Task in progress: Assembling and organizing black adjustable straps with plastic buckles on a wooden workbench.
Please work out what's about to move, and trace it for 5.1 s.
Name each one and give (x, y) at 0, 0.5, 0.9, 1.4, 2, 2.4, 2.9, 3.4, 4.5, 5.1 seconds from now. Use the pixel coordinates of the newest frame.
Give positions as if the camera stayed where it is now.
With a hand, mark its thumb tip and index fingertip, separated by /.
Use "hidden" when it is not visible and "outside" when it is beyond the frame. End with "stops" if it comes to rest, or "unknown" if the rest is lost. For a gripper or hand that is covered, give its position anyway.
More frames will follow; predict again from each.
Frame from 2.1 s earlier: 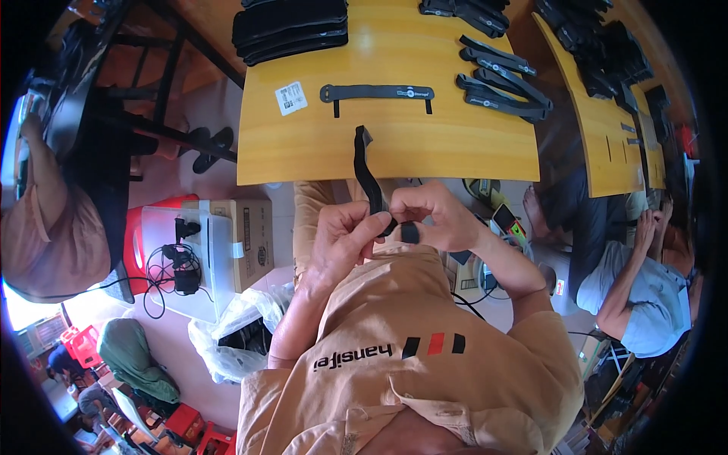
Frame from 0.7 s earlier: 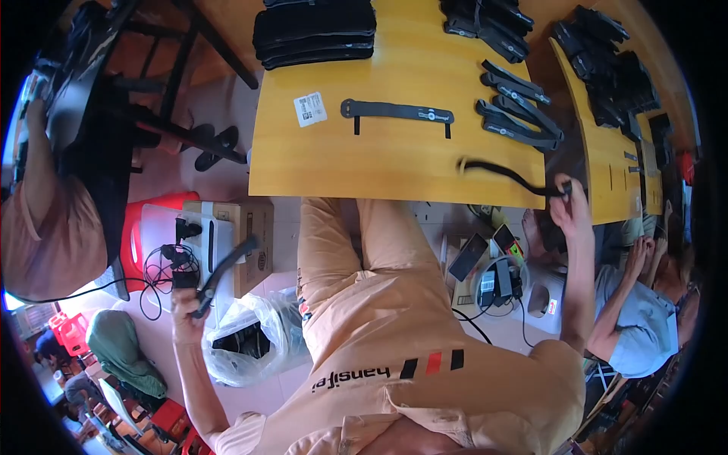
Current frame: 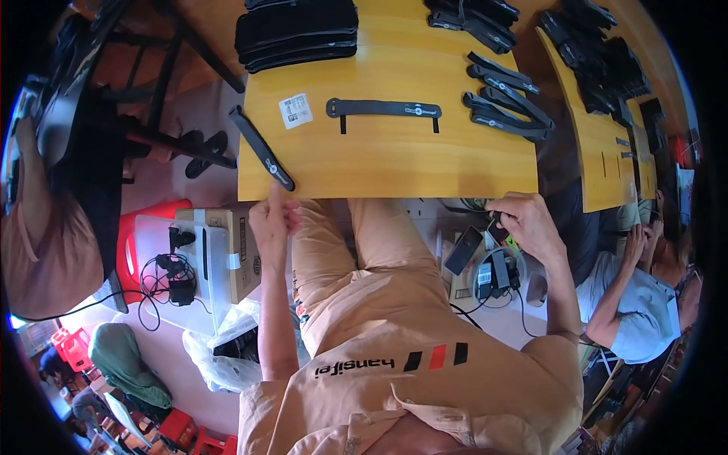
black strap with white logo: (491, 223) (425, 217) (394, 189) (388, 128) (386, 118) stops
left hand: (275, 184)/(293, 207) (430, 222)/(433, 209) (360, 194)/(359, 192) (332, 122)/(333, 125) (327, 120)/(325, 119) (327, 119)/(326, 118) (330, 118)/(329, 117) (326, 119)/(324, 119) stops
right hand: (507, 217)/(494, 210) (455, 211)/(442, 204) (454, 183)/(446, 176) (449, 133)/(444, 127) (446, 127)/(439, 119) stops

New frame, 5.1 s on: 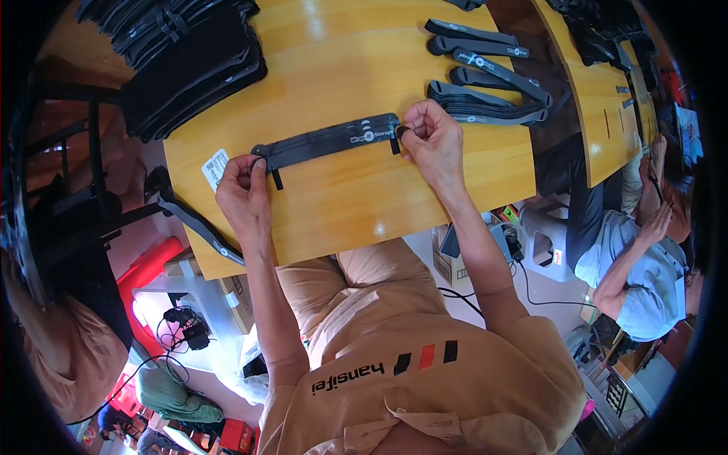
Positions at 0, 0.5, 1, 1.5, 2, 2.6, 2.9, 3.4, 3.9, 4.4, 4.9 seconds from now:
right hand: (404, 130)/(406, 121) (405, 130)/(407, 121) (404, 130)/(407, 122) (403, 130)/(406, 122) (403, 130)/(405, 124) (399, 129)/(403, 123) (400, 128)/(402, 121) (430, 130)/(422, 117) (407, 150)/(393, 123) unknown

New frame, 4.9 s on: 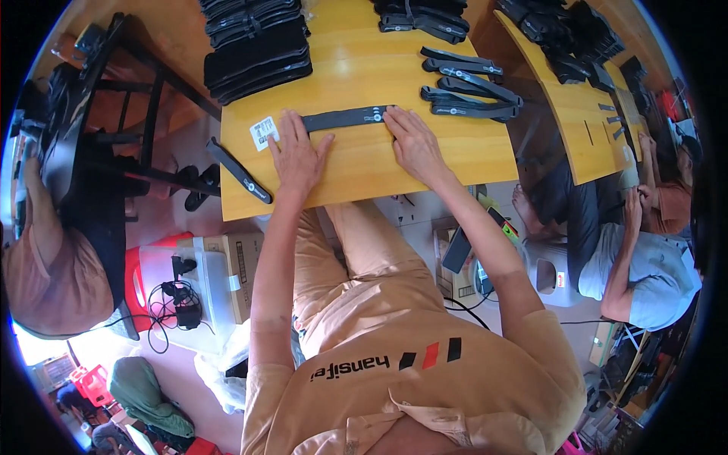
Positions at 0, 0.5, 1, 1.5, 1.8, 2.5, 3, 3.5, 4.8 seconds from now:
bunch of stuck-together black straps: (238, 172) (238, 172) (238, 172) (238, 172) (238, 172) (273, 185) (276, 207) (279, 216) (291, 203)
left hand: (327, 135)/(294, 111) (336, 242)/(330, 232) (353, 261)/(344, 248) (354, 255)/(346, 245) (351, 254)/(344, 245) (325, 239)/(330, 229) (304, 218)/(323, 215) (330, 228)/(332, 222) (331, 224)/(341, 239)
right hand: (401, 137)/(390, 115) (407, 128)/(403, 104) (406, 123)/(404, 103) (407, 133)/(399, 112) (297, 189)/(288, 161) (324, 206)/(312, 183) (360, 217)/(345, 209) (357, 236)/(347, 228) (342, 233)/(340, 221)

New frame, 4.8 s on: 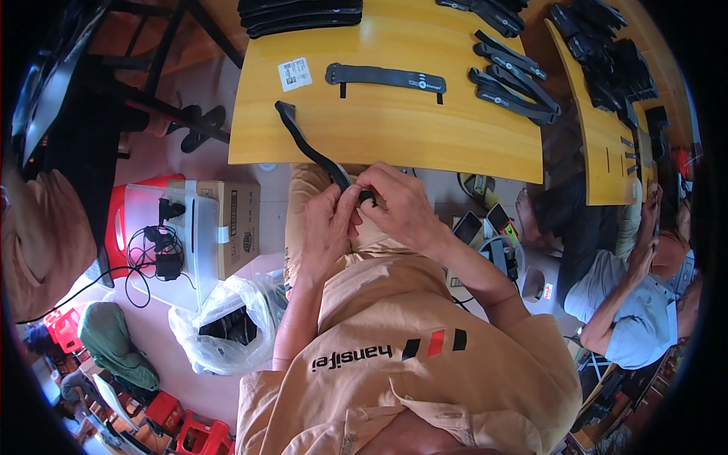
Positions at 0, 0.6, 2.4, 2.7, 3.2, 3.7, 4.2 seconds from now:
bunch of stuck-together black straps: (315, 156) (310, 155) (309, 203) (298, 206) (336, 208) (319, 204) (304, 287)
left hand: (355, 187)/(360, 206) (347, 187)/(351, 206) (341, 218)/(342, 246) (330, 227)/(335, 257) (320, 247)/(313, 278) (329, 242)/(326, 271) (240, 317)/(234, 328)
right hand: (366, 200)/(366, 186) (360, 197)/(358, 184) (362, 216)/(361, 230) (346, 227)/(348, 245) (376, 195)/(385, 222) (350, 247)/(360, 239) (495, 167)/(490, 189)

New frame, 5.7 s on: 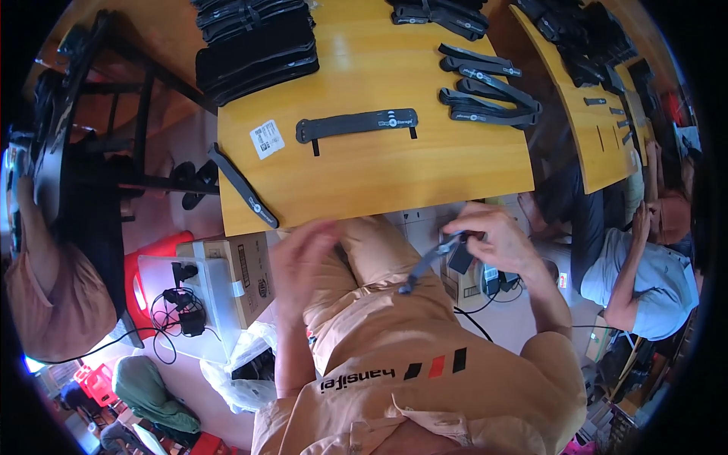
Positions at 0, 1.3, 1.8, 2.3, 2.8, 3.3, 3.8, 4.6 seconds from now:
black strap with white logo: (430, 257) (361, 135) stops
left hand: (329, 235)/(330, 223) (307, 142)/(303, 143) stops
right hand: (474, 236)/(453, 226) (426, 136)/(418, 124) stops

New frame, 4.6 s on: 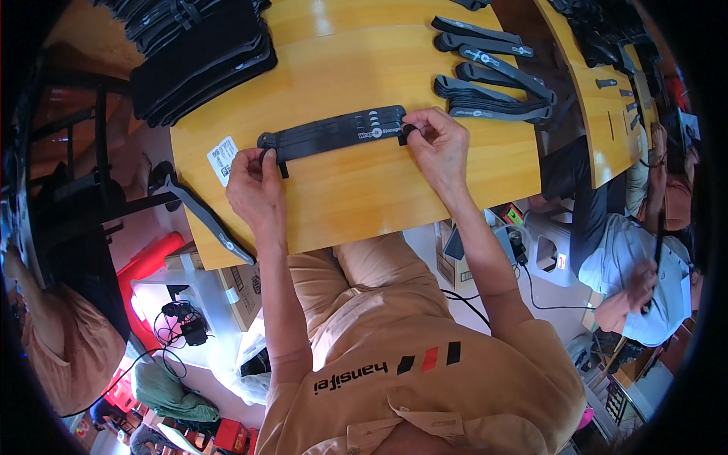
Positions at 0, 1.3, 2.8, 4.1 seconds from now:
bunch of stuck-together black straps: (205, 218) (205, 218) (204, 211) (260, 273)
left hand: (269, 152)/(263, 156) (319, 178)/(290, 143) (288, 278)/(295, 266) (314, 286)/(308, 272)
right hand: (413, 131)/(408, 120) (364, 179)/(367, 131) (248, 249)/(230, 225) (344, 295)/(330, 293)

